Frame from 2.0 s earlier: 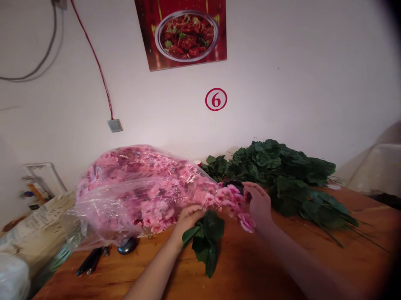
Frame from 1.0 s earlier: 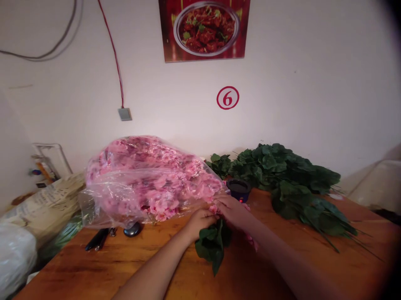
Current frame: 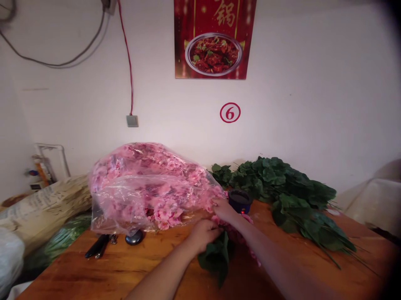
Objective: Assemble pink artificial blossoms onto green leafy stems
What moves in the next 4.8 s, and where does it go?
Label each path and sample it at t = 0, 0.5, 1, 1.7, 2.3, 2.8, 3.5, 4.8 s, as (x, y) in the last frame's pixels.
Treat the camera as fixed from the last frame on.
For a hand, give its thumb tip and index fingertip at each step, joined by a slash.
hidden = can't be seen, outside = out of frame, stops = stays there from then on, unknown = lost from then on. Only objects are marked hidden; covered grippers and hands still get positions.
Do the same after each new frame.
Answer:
green leafy stem with pink blossoms: (221, 238) (220, 233) (223, 235) (224, 232) (225, 233) (222, 236) (221, 237) (221, 230)
pink artificial blossom: hidden hidden (212, 209) (215, 215) (223, 217) (214, 223) (212, 222) (210, 213)
left hand: (224, 230)/(219, 241) (222, 225)/(217, 234) (225, 224)/(223, 225) (223, 224)/(222, 229) (228, 227)/(227, 225) (221, 223)/(225, 223) (222, 225)/(223, 226) (222, 215)/(222, 211)
right hand: (215, 206)/(212, 210) (226, 197)/(222, 197) (223, 220)/(219, 224) (224, 208)/(217, 198) (224, 202)/(225, 211) (220, 212)/(213, 204) (217, 218)/(212, 221) (220, 215)/(216, 204)

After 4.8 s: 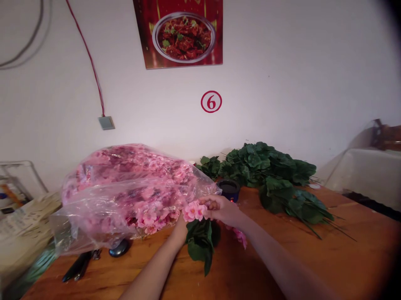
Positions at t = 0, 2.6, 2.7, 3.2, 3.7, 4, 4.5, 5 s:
pink artificial blossom: (194, 212) (202, 214) (212, 201) (237, 182) (233, 185) (233, 184) (237, 182) (235, 184)
left hand: (206, 212)/(207, 207) (208, 221)/(207, 226) (209, 220)/(205, 230) (209, 221)/(204, 232) (209, 222)/(204, 231) (209, 222)/(204, 231) (208, 218)/(205, 226) (207, 215)/(205, 224)
right hand: (204, 213)/(200, 201) (212, 208)/(203, 213) (221, 199)/(213, 200) (247, 183)/(241, 186) (240, 185)/(236, 189) (240, 184)/(236, 189) (247, 185)/(241, 185) (240, 187)/(236, 185)

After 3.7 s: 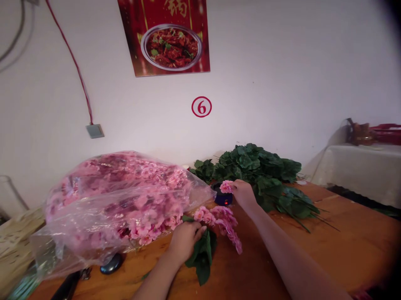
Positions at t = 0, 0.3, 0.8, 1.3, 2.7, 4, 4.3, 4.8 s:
pink artificial blossom: (227, 187) (226, 187) (231, 184) (228, 187) (213, 200) (207, 213) (206, 215) (206, 206)
left hand: (205, 227)/(201, 237) (205, 227)/(201, 237) (203, 223)/(201, 232) (202, 220)/(201, 229) (201, 219)/(199, 228) (203, 228)/(201, 236) (204, 229)/(203, 237) (202, 221)/(199, 230)
right hand: (234, 187)/(230, 191) (233, 186)/(230, 191) (240, 187)/(234, 187) (234, 189)/(229, 187) (219, 203)/(215, 201) (214, 221)/(210, 223) (214, 223)/(210, 224) (208, 214)/(206, 212)

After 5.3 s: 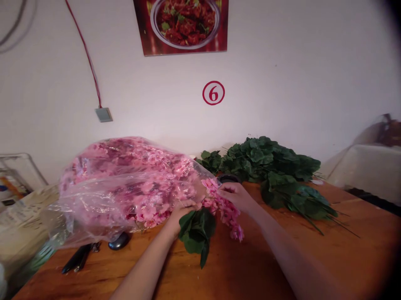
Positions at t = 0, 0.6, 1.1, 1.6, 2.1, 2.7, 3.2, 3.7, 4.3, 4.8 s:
green leafy stem with pink blossoms: (204, 218) (201, 214) (199, 213) (202, 211) (208, 215) (211, 212) (211, 208) (211, 213) (215, 216) (217, 216)
pink artificial blossom: (212, 188) (208, 196) hidden hidden hidden hidden hidden hidden hidden hidden
left hand: (201, 207)/(199, 210) (196, 199)/(196, 206) (195, 199)/(191, 210) unknown
right hand: (219, 191)/(221, 197) (210, 218)/(207, 192) (214, 223)/(195, 203) (212, 213)/(199, 201) (207, 212)/(201, 198) (209, 207)/(206, 197) (211, 206)/(212, 199) (213, 207)/(213, 201) (211, 206)/(211, 200) (212, 214)/(206, 206)

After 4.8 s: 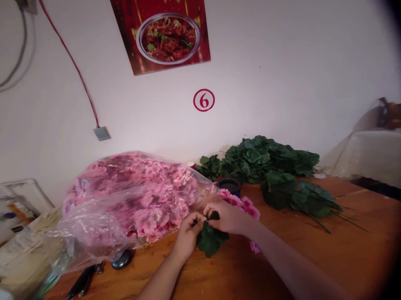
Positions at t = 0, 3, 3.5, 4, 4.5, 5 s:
green leafy stem with pink blossoms: (216, 225) (214, 238) stops
pink artificial blossom: hidden (213, 214) (207, 214) (207, 217) (201, 226) (201, 223)
right hand: (211, 223)/(204, 216) (216, 208)/(217, 209) (212, 212)/(215, 216) (210, 204)/(209, 207) (206, 221)/(201, 217) (207, 225)/(203, 222)

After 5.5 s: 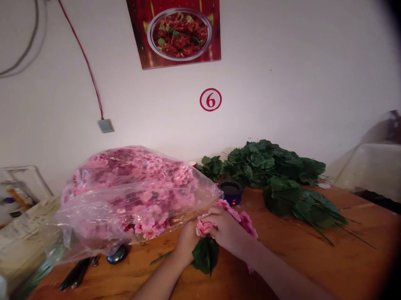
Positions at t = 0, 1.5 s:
green leafy stem with pink blossoms: (212, 242) (218, 235)
pink artificial blossom: (204, 226) (239, 185)
left hand: (213, 230)/(217, 231) (215, 229)/(209, 230)
right hand: (211, 227)/(199, 227) (243, 183)/(241, 183)

